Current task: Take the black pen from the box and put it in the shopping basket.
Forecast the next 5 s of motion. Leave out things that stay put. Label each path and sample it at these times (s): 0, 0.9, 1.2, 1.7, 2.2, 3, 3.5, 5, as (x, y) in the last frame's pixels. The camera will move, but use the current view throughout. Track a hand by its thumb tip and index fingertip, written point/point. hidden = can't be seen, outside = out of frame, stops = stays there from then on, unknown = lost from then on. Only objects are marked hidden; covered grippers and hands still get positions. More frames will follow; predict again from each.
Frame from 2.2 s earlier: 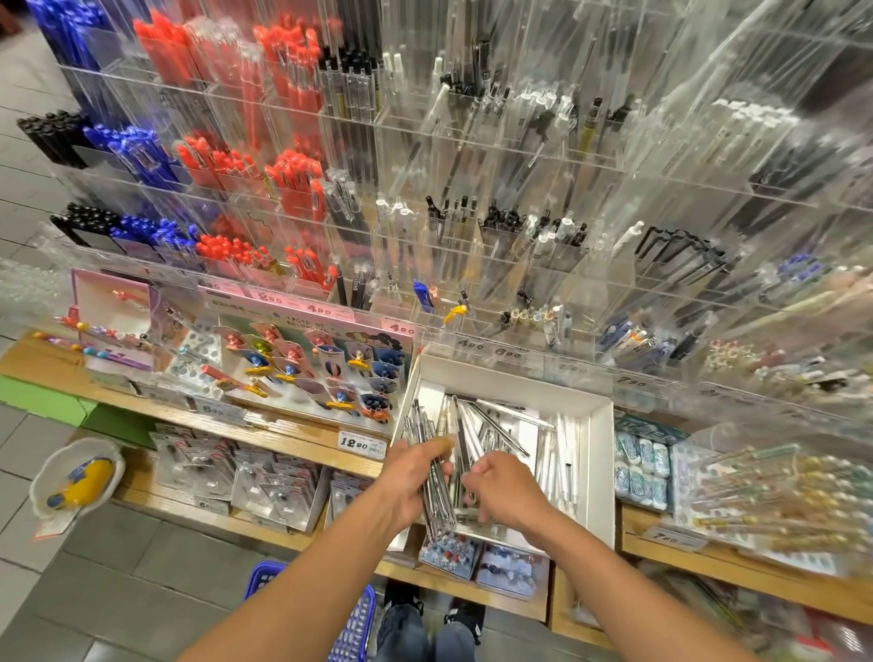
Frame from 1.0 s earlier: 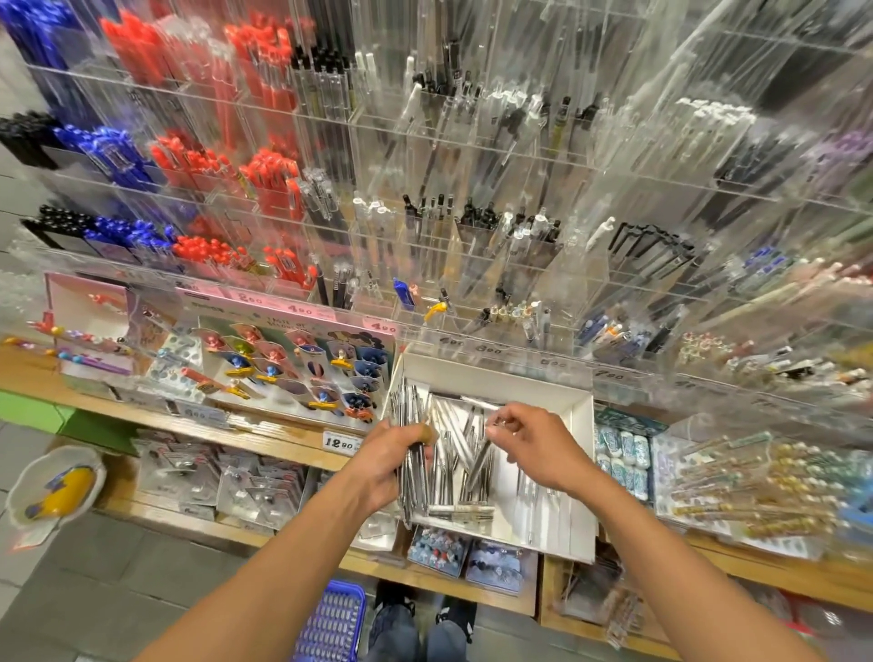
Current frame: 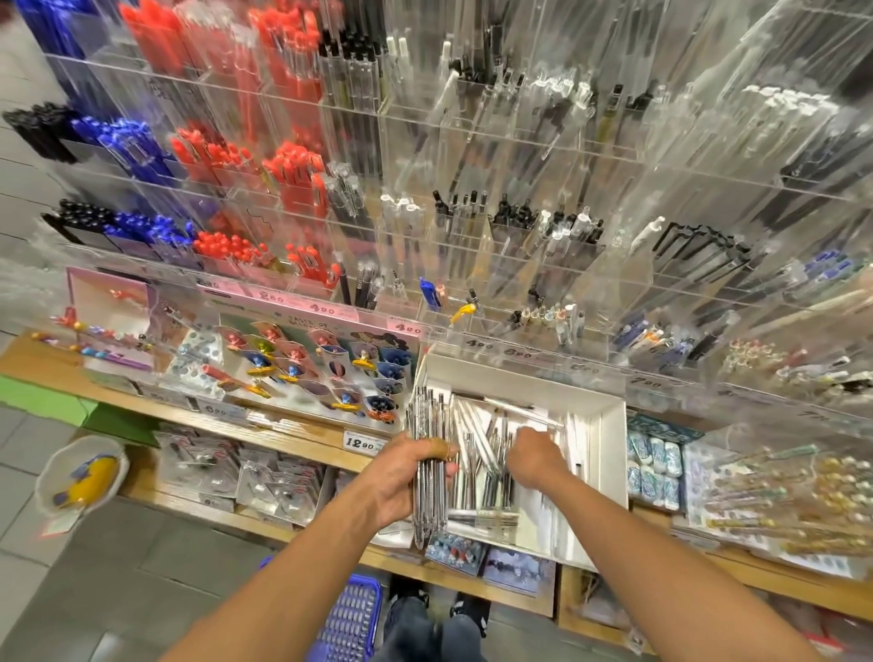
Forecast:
bunch of black pens: (428, 467) (426, 461) (429, 459) (403, 530) outside outside (314, 639) (309, 615)
black pen: (503, 461) (506, 461) (536, 462) (514, 471) (317, 645) outside (332, 607) hidden
left hand: (462, 458)/(459, 452) (456, 451)/(448, 443) (458, 449)/(449, 443) (429, 509)/(428, 505) outside outside (311, 626)/(311, 635) (300, 627)/(297, 630)
right hand: (519, 456)/(517, 458) (511, 450)/(509, 459) (534, 431)/(530, 446) (502, 440)/(498, 432) (289, 620)/(281, 620) outside (321, 603)/(319, 599) (311, 599)/(313, 588)

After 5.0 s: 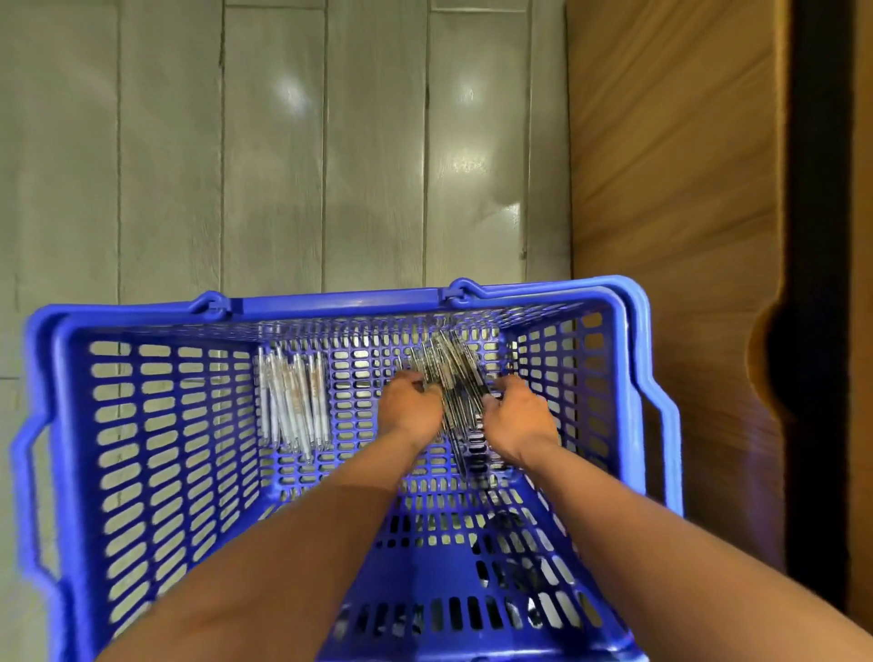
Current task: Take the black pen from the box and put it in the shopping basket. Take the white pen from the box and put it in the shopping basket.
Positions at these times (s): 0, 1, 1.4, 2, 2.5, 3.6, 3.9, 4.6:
bunch of black pens: (453, 393) (469, 463) stops

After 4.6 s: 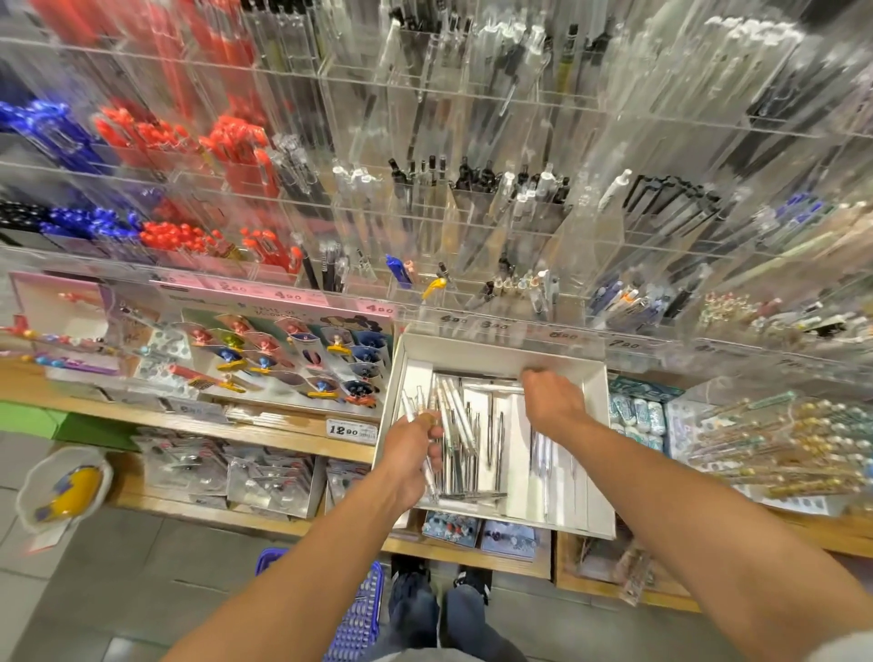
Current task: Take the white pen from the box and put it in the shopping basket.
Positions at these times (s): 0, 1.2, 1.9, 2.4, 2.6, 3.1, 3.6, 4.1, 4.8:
bunch of white pens: (417, 442) (412, 446) (427, 437) (404, 431) (403, 432) (411, 428) (400, 421) (397, 427) (396, 443)
white pen: hidden hidden hidden (456, 411) (455, 411) (427, 444) hidden hidden hidden
left hand: (427, 419)/(441, 417) (429, 416)/(436, 420) (456, 405)/(458, 421) (425, 403)/(424, 411) (424, 407)/(426, 412) (447, 400)/(433, 406) (423, 407)/(423, 403) (423, 419)/(423, 412) (423, 429)/(424, 426)
right hand: (549, 394)/(530, 384) (468, 442)/(475, 444) (439, 466)/(445, 460) (473, 435)/(473, 429) (466, 438)/(471, 435) (428, 449)/(428, 438) (429, 403)/(437, 408) (441, 436)/(452, 420) (438, 434)/(442, 457)

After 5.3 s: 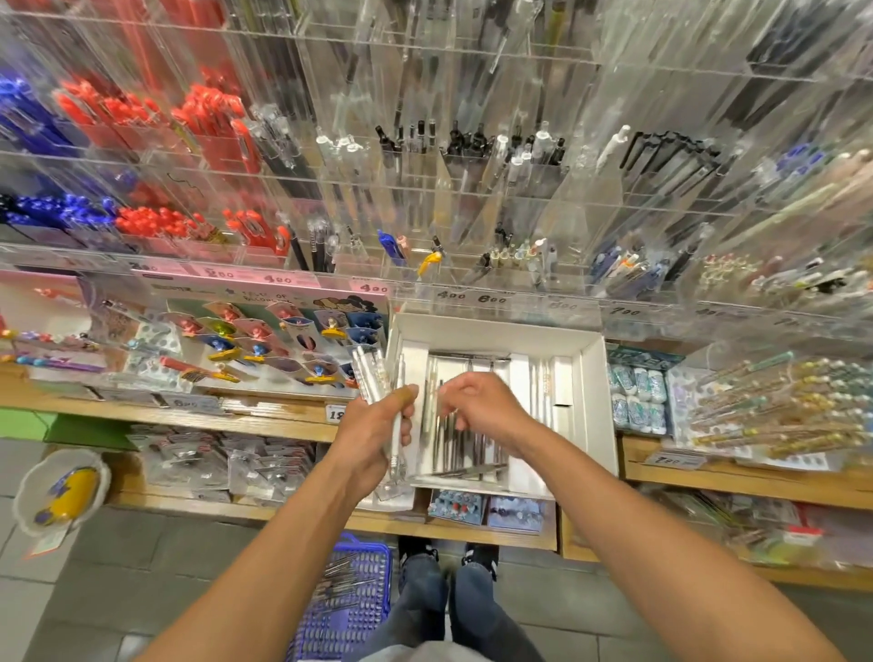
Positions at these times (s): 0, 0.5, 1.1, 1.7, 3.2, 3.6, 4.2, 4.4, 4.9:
bunch of white pens: (381, 414) (385, 417) (427, 407) (403, 413) (433, 410) (431, 414) (443, 412) (452, 413) (438, 413)
white pen: hidden (430, 404) (449, 379) hidden hidden hidden hidden hidden hidden
white pen: hidden hidden hidden hidden hidden (538, 425) (507, 420) (474, 418) hidden
left hand: (416, 392)/(417, 401) (407, 398)/(411, 397) (475, 389)/(461, 382) (455, 394)/(420, 387) (469, 416)/(460, 411) (464, 419)/(444, 408) (484, 409)/(466, 402) (489, 405)/(487, 397) (477, 417)/(460, 409)
right hand: (441, 394)/(438, 399) (439, 376)/(445, 385) (451, 366)/(454, 360) (471, 476)/(470, 480) (538, 393)/(541, 362) (552, 386)/(552, 368) (509, 371)/(513, 374) (482, 372)/(483, 373) (550, 385)/(541, 361)

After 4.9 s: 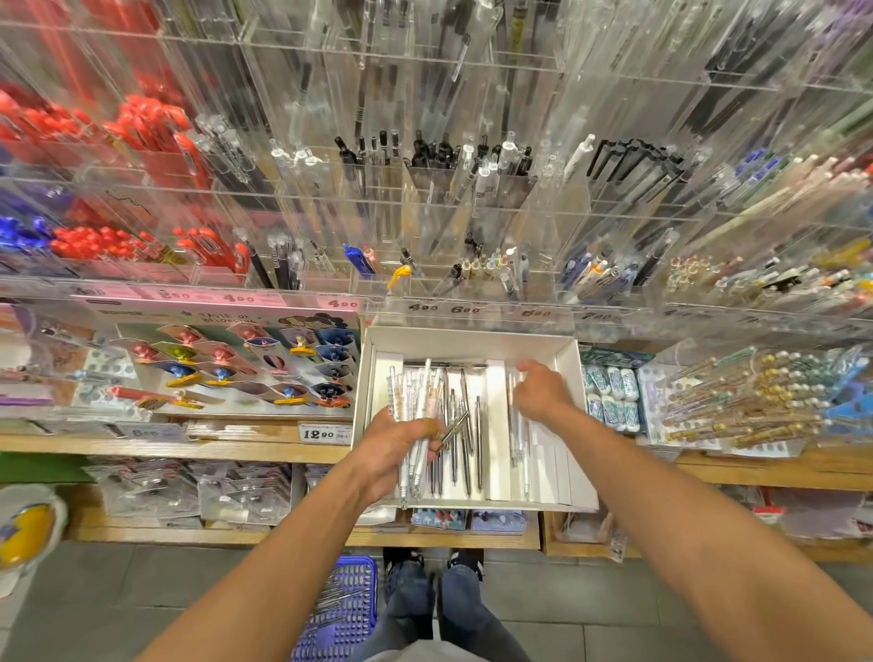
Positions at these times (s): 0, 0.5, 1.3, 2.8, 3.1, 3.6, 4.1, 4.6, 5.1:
bunch of white pens: (415, 429) (404, 429) (432, 422) (404, 434) stops
white pen: (514, 416) (515, 435) (459, 421) hidden hidden hidden hidden hidden hidden
left hand: (454, 432)/(438, 422) (445, 428)/(410, 404) (465, 426)/(467, 407) (447, 432)/(416, 404) (440, 434)/(411, 400) (444, 436)/(411, 405) (442, 431)/(406, 397) (453, 432)/(416, 404) (441, 427)/(410, 404)
right hand: (526, 390)/(516, 366) (524, 408)/(516, 402) (461, 371)/(464, 371) (521, 399)/(520, 380) (521, 397)/(517, 379) (528, 413)/(515, 386) (531, 421)/(519, 405) (503, 439)/(509, 425) (516, 401)/(516, 406)

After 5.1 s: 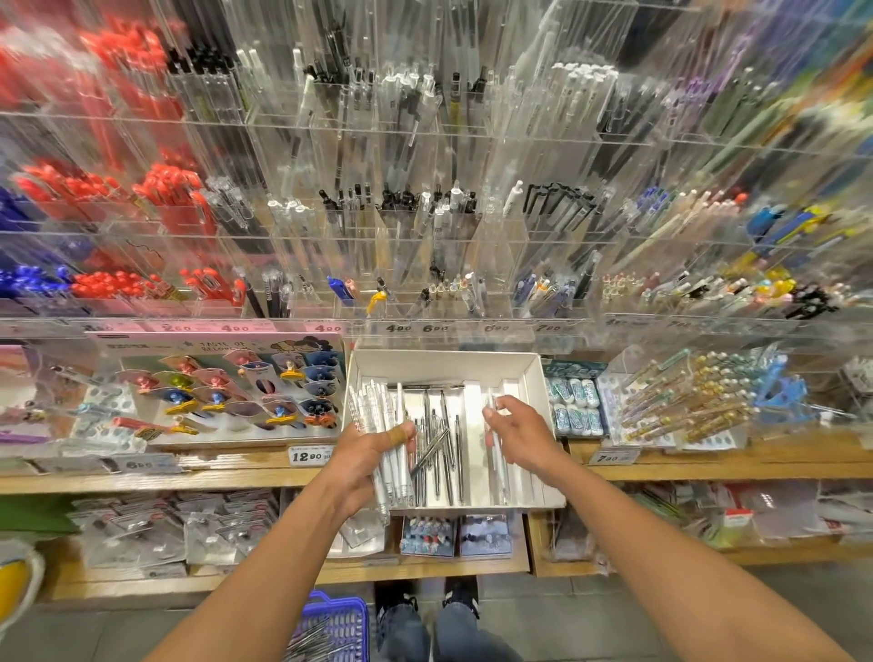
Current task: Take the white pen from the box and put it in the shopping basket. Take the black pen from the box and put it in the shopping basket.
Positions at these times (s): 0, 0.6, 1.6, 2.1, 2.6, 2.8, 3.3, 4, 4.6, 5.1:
bunch of white pens: (383, 442) (336, 582) outside outside outside stops
white pen: (495, 440) (435, 459) outside outside outside outside outside outside outside hidden
left hand: (418, 427)/(391, 418) (359, 519)/(344, 506) outside outside outside outside outside outside outside outside
right hand: (486, 407)/(487, 413) (405, 435)/(410, 452) outside outside outside outside outside outside outside outside

